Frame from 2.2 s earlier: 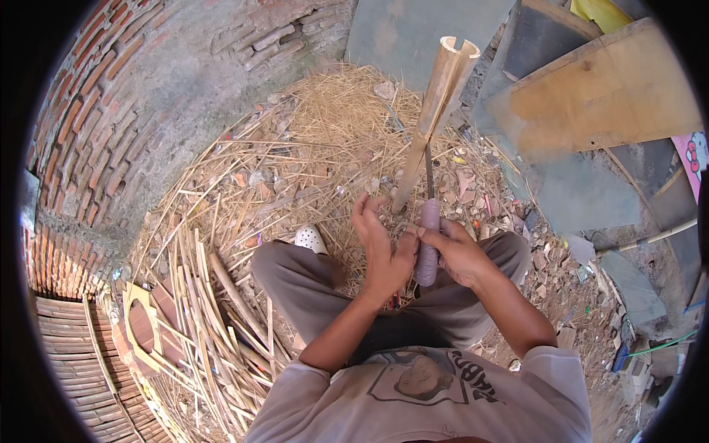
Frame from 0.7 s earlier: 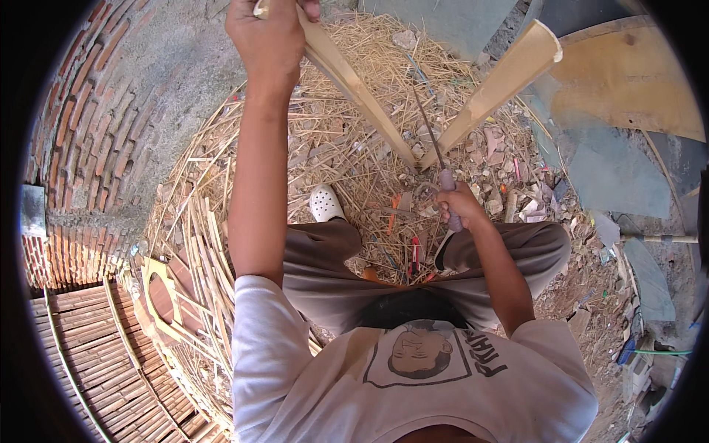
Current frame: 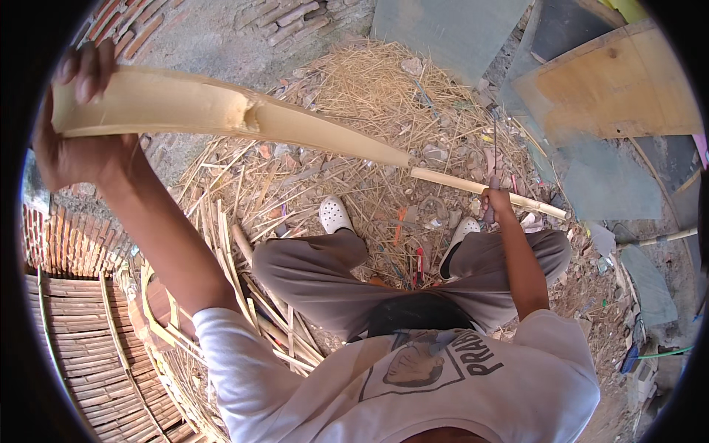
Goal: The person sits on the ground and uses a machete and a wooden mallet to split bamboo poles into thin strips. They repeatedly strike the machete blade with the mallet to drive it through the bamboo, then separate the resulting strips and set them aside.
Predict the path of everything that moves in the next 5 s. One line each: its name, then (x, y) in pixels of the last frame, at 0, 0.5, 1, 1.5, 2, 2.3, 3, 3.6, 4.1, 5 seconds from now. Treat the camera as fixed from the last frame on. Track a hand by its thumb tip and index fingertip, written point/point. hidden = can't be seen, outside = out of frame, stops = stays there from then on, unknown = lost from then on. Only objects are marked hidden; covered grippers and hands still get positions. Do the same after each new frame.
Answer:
machete with purple handle: (494, 168) (507, 190) (527, 187) (587, 142) (570, 142) (527, 138) (521, 139) (515, 133) (560, 132) (513, 132)
wide split bamboo half: (374, 100) (370, 113) (420, 87) (449, 117) (456, 131) (456, 130) (456, 115) (455, 116) (444, 115) (447, 119)
right hand: (483, 193)/(484, 195) (489, 245)/(494, 244) (502, 256)/(507, 255) (534, 245)/(542, 248) (532, 244)/(538, 250) (518, 246)/(526, 250) (503, 241)/(511, 241) (507, 234)/(509, 231) (521, 225)/(531, 232) (504, 234)/(508, 230)

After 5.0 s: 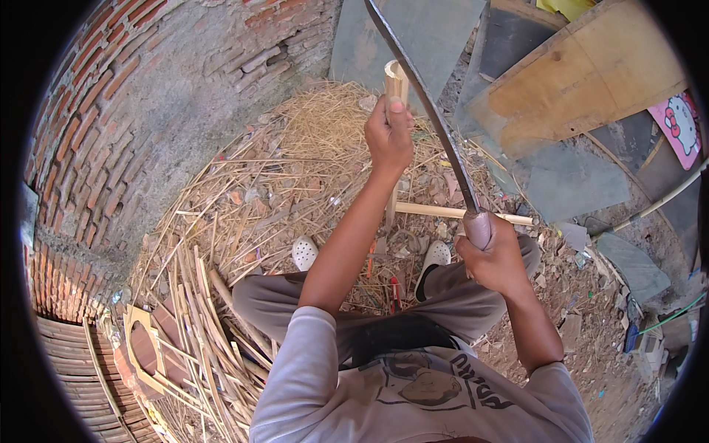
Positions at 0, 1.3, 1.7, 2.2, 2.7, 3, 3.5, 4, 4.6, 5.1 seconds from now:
machete with purple handle: (452, 150) (333, 156) (396, 155) (382, 131) (358, 138) (361, 131) (356, 140) (358, 158) (349, 163) (342, 156)
wooden stick mallet: hidden hidden hidden (536, 253) (566, 154) (668, 208) (646, 130) (581, 153) (525, 181) (495, 189)
wide split bamboo half: (395, 150) (371, 127) (424, 128) (428, 124) (411, 130) (407, 123) (399, 125) (400, 132) (392, 129) (389, 129)
thin bamboo strip: hidden hidden hidden hidden (436, 95) (432, 89) (423, 88) (426, 101) (416, 101) (405, 106)
left hand: (396, 101)/(406, 114) (322, 269)/(336, 240) (358, 277)/(364, 253) (315, 227)/(338, 238) (303, 207)/(318, 227) (303, 189)/(317, 213) (305, 191)/(313, 214) (315, 204)/(318, 220) (310, 205)/(312, 222) (303, 193)/(302, 217)
right hand: (458, 242)/(462, 238) (545, 226)/(543, 228) (458, 303)/(460, 307) (522, 270)/(530, 269) (593, 189)/(595, 175) (671, 133)/(669, 126) (618, 133)/(618, 125) (578, 188)/(579, 166) (529, 226)/(527, 212) (494, 223)/(499, 214)

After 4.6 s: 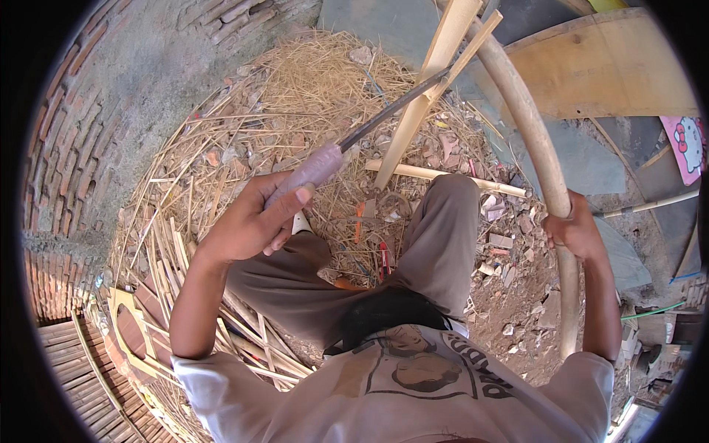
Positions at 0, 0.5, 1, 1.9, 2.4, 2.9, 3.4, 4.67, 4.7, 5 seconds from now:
machete with purple handle: (360, 133) (351, 122) (352, 135) (357, 173) (394, 175) (400, 175) (391, 197) (388, 195) (384, 194) (395, 212)
wooden stick mallet: (548, 172) (509, 170) (617, 185) (462, 203) (496, 254) hidden hidden hidden hidden hidden
wide split bamboo half: (421, 95) (415, 95) (411, 110) (398, 98) (373, 91) (366, 91) (327, 111) (367, 120) (361, 120) (348, 103)
thin bamboo strip: (456, 66) (439, 69) (432, 85) (431, 87) (395, 71) (384, 67) (350, 91) (361, 126) (356, 125) (461, 116)
left hand: (309, 188)/(309, 205) (300, 171)/(297, 199) (309, 187)/(307, 208) (335, 208)/(326, 227) (408, 223)/(399, 229) (432, 228)/(414, 228) (317, 23)/(279, 9) outside/(328, 14) outside/(329, 14) outside/(319, 8)
right hand: (547, 221)/(544, 204) (504, 206)/(509, 196) (651, 139)/(651, 143) (461, 234)/(463, 226) (475, 292)/(483, 293) (524, 197)/(530, 181) (394, 235)/(400, 237) (386, 220)/(390, 220) (385, 219)/(388, 218) (400, 239)/(402, 245)

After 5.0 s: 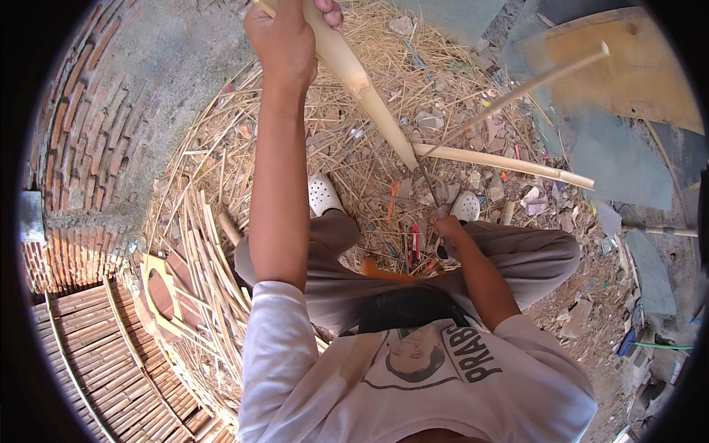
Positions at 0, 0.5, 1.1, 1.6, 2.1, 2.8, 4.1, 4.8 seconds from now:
machete with purple handle: (432, 194) (500, 149) (493, 111) (646, 155) (485, 130) (422, 124) (515, 104) (500, 87)
wide split bamboo half: (357, 83) (347, 75) (389, 92) (382, 95) (386, 96) (379, 101) (409, 85) (410, 84)
thin bamboo strip: (510, 96) hidden hidden hidden hidden (459, 225) stops
left hand: outside (162, 15)/outside outside outside outside (385, 342)/(332, 175) (431, 35)/(431, 55) (433, 36)/(435, 48)
right hand: (434, 222)/(435, 229) (475, 205)/(478, 206) (469, 282)/(481, 273) (493, 291)/(508, 285) (472, 287)/(472, 274) (435, 272)/(422, 260) (477, 246)/(488, 236) (485, 244)/(501, 227)

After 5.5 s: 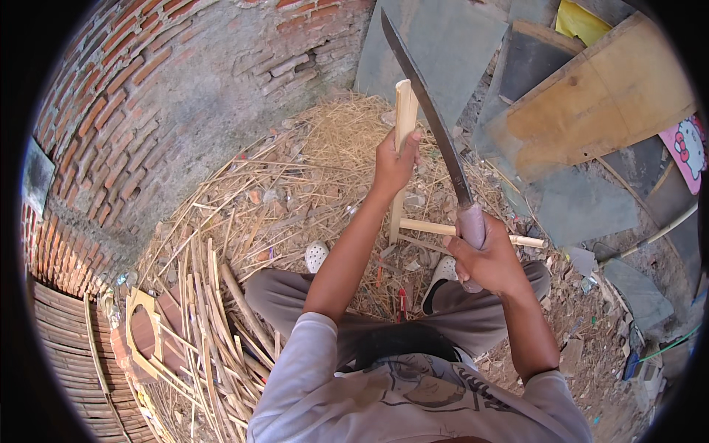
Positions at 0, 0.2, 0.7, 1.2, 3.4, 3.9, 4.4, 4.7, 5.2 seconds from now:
machete with purple handle: (451, 157) (436, 167) (370, 157) (387, 149) (354, 182) (361, 183) (358, 178) (348, 188) (410, 197)
wooden stick mallet: hidden hidden hidden hidden (509, 188) (485, 200) (586, 181) (495, 217) (499, 302)
wide split bamboo half: (402, 161) (404, 158) (389, 147) (407, 144) (386, 150) (392, 147) (386, 155) (366, 143) (400, 143)
thin bamboo strip: hidden hidden hidden hidden (404, 117) (411, 120) (402, 128) (379, 118) (421, 110)
left hand: (418, 133)/(418, 141) (387, 170)/(370, 142) (373, 230)/(361, 210) (378, 241)/(363, 219) (326, 226)/(322, 209) (336, 227)/(329, 212) (335, 221)/(329, 210) (326, 228)/(322, 219) (414, 242)/(395, 223)
right hand: (448, 237)/(453, 237) (428, 232)/(432, 232) (546, 201)/(539, 188) (454, 349)/(465, 346) (533, 239)/(530, 216) (536, 204)/(538, 186) (569, 141)/(573, 139) (507, 266)/(507, 250) (479, 351)/(490, 344)

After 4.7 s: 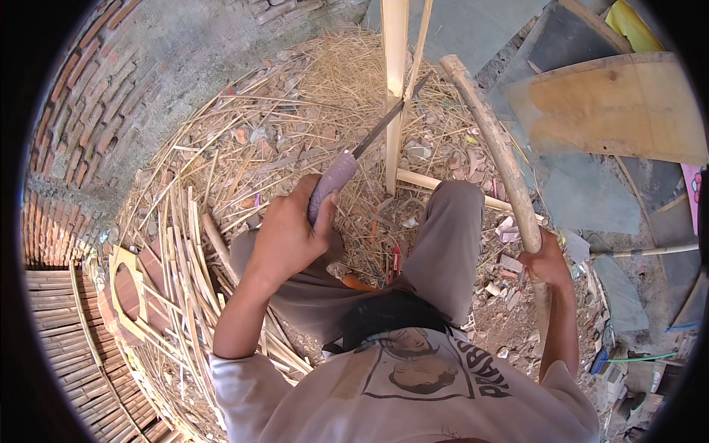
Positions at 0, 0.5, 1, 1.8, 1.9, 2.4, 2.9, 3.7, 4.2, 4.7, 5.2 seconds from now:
machete with purple handle: (363, 146) (437, 165) (460, 169) (437, 188) (427, 180) (412, 208) (409, 196) (397, 209) (403, 196) (412, 223) (490, 215)
wooden stick mallet: (517, 197) (493, 273) hidden hidden hidden hidden hidden hidden hidden hidden hidden
wide split bamboo half: (394, 91) (433, 95) (446, 105) (436, 111) (427, 104) (432, 113) (399, 102) (363, 90) (367, 100) (320, 32) (448, 108)
thin bamboo strip: (417, 61) (466, 61) (482, 76) (488, 89) (475, 80) (465, 91) (451, 91) (476, 92) (469, 94) (434, 121) (434, 121)
left hand: (331, 199)/(324, 184) (437, 223)/(413, 192) (470, 252)/(452, 213) (491, 20)/(480, 7) (468, 6)/(464, 0) (474, 9)/(463, 3) outside outside outside unknown
right hand: (521, 255)/(523, 235) (466, 319)/(478, 314) (477, 208)/(470, 203) (413, 249)/(419, 252) (403, 248)/(408, 250) (396, 247)/(402, 251) (405, 223)/(410, 222) (389, 240)/(395, 245) (405, 224)/(411, 228) (411, 249)/(414, 251) (478, 273)/(485, 275)

